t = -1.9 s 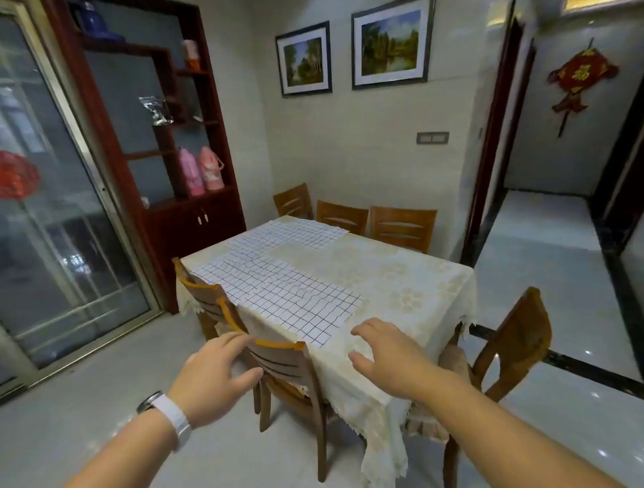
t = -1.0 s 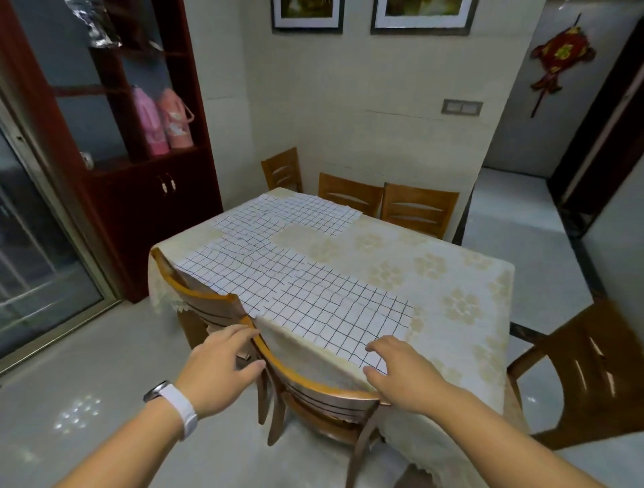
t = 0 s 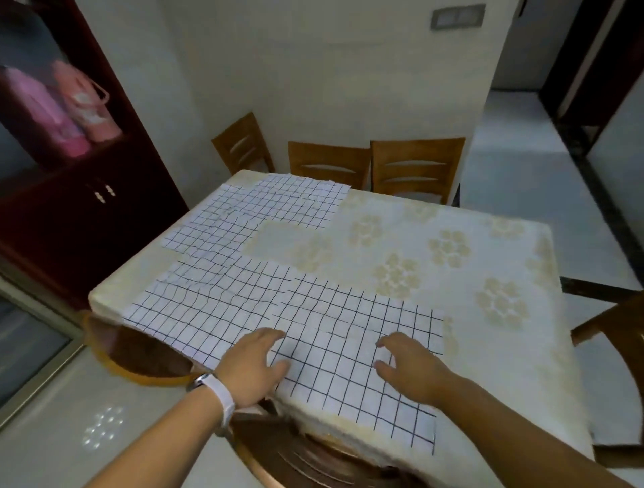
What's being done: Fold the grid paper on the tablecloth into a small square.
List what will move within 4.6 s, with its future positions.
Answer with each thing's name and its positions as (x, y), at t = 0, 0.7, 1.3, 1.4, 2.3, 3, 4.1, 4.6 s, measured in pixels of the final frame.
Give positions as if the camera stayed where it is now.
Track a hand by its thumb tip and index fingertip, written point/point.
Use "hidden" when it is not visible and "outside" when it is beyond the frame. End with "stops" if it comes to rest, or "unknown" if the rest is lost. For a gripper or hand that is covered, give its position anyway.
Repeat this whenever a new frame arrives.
left hand: (290, 357)/(286, 327) (288, 301)/(292, 285) (299, 312)/(304, 299) (303, 321)/(309, 305) (395, 407)/(399, 398) (419, 432)/(433, 419) (428, 426)/(438, 422) (407, 421)/(417, 418)
right hand: (373, 358)/(374, 337) (353, 326)/(362, 314) (372, 341)/(384, 335) (378, 346)/(390, 340) (421, 352)/(426, 353) (427, 353)/(431, 341) (432, 340)/(429, 339) (444, 336)/(444, 340)

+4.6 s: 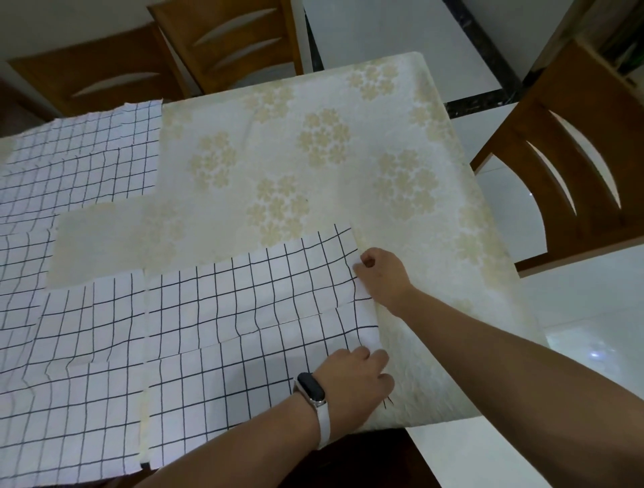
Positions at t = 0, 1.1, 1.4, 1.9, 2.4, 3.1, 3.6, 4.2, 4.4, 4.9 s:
white grid-patterned paper sheet: (260, 337) (241, 344) (231, 346) (209, 366) (212, 372) (189, 359) (195, 358) (222, 313) (246, 300) (275, 299)
left hand: (357, 404)/(366, 397) (262, 379)/(266, 391) (224, 395)/(216, 418) (132, 427)/(139, 436) (136, 435)/(122, 397) (249, 395)/(236, 392) (262, 417)/(249, 402) (192, 450)/(200, 433) (180, 404)/(183, 402) (211, 394)/(219, 359)
right hand: (359, 265)/(360, 271) (313, 255)/(301, 258) (266, 263)/(255, 266) (181, 291)/(169, 294) (171, 306)/(158, 310) (226, 276)/(224, 267) (256, 291)/(247, 290) (319, 285)/(308, 283) (355, 298)/(338, 290) (368, 343)/(349, 322)

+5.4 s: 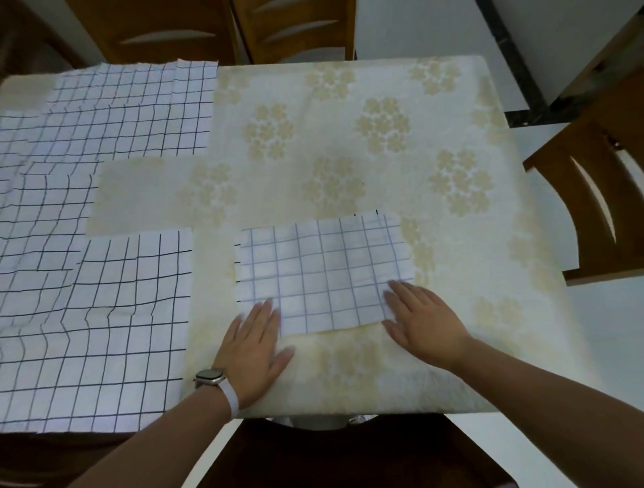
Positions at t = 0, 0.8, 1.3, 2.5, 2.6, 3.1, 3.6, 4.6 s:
white grid-patterned paper sheet: (322, 275) (319, 273) (321, 277) (321, 282) (321, 282) (322, 298) (322, 302) (316, 304)
left hand: (288, 346)/(272, 311) (297, 335)/(285, 299) (294, 281)/(297, 273) (314, 245)/(314, 235) (314, 242)/(314, 235) (280, 278)/(278, 269) (282, 273)/(287, 269) (264, 282)/(263, 286)
right hand: (389, 320)/(391, 294) (356, 311)/(353, 282) (347, 315)/(351, 302) (327, 342)/(329, 330) (332, 344)/(334, 333) (372, 313)/(377, 296) (370, 316)/(368, 304) (379, 302)/(377, 301)

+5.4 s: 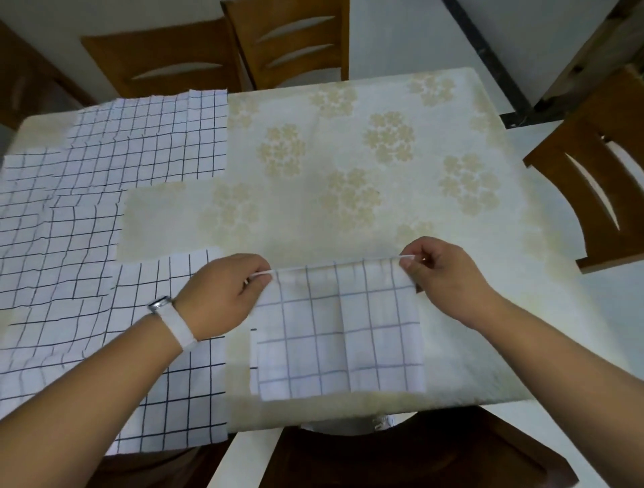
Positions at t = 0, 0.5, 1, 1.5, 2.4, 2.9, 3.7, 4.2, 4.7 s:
white grid-patterned paper sheet: (338, 328) (331, 326) (335, 324) (335, 324) (331, 328) (329, 337) (314, 315) (316, 319) (331, 315)
left hand: (267, 272)/(264, 283) (280, 288)/(280, 282) (344, 353)/(333, 301) (338, 337)/(327, 286) (315, 307)/(313, 303) (324, 288)/(318, 294) (272, 304)/(278, 309) (269, 307)/(277, 297) (289, 318)/(290, 316)
right hand: (404, 258)/(402, 264) (381, 280)/(377, 277) (350, 341)/(360, 302) (339, 328)/(345, 284) (362, 335)/(363, 321) (366, 367)/(366, 356) (344, 321)/(340, 318) (353, 327)/(350, 310) (366, 308)/(362, 298)

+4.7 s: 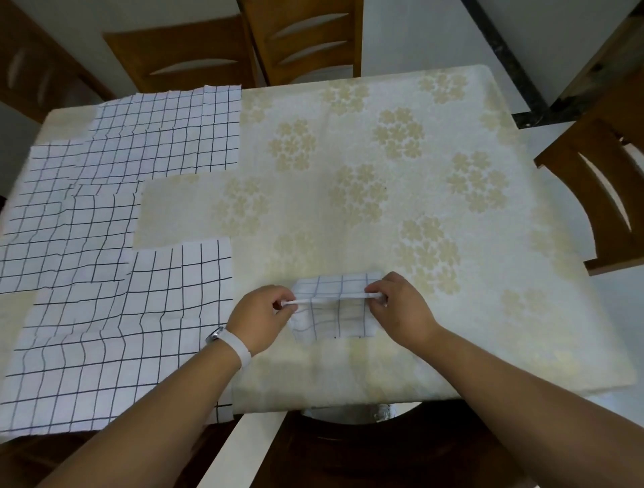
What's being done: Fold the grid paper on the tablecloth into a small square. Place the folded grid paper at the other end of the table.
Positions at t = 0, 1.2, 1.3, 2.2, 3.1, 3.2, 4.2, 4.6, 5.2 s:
white grid-patterned paper sheet: (335, 304) (351, 325) (352, 324) (349, 329) (350, 316) (356, 321) (588, 397) outside outside
left hand: (294, 306)/(296, 303) (325, 341)/(318, 341) (326, 341)/(316, 335) (320, 331)/(319, 346) (305, 311)/(306, 325) (306, 318)/(309, 329) (513, 357)/(509, 363) outside outside
right hand: (369, 299)/(366, 289) (389, 328)/(388, 312) (389, 325)/(390, 311) (382, 326)/(394, 313) (388, 305)/(386, 309) (394, 307)/(402, 318) outside/(637, 409) outside outside

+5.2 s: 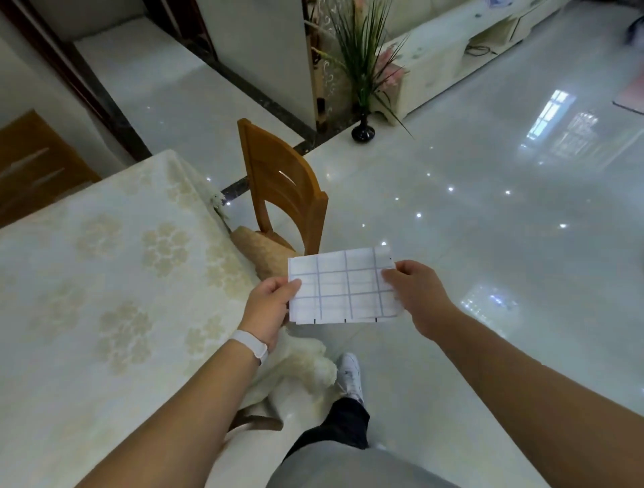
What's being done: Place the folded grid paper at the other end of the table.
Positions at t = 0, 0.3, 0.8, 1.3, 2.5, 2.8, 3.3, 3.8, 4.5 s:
white grid-patterned paper sheet: (342, 286) (339, 220) (323, 163) (332, 128) (270, 69) (239, 64) (209, 78) (181, 69) (140, 113)
left hand: (298, 281)/(300, 285) (301, 217)/(302, 219) (289, 164)/(288, 164) (305, 133)/(301, 133) (248, 74)/(244, 77) (221, 70)/(215, 75) (197, 87)/(192, 90) (172, 76)/(170, 78) (140, 126)/(138, 129)
right hand: (386, 271)/(386, 281) (377, 208)/(376, 213) (355, 147)/(352, 150) (357, 114)/(355, 113) (284, 52)/(282, 52) (248, 48)/(245, 48) (214, 58)/(212, 62) (180, 54)/(176, 58) (131, 97)/(127, 102)

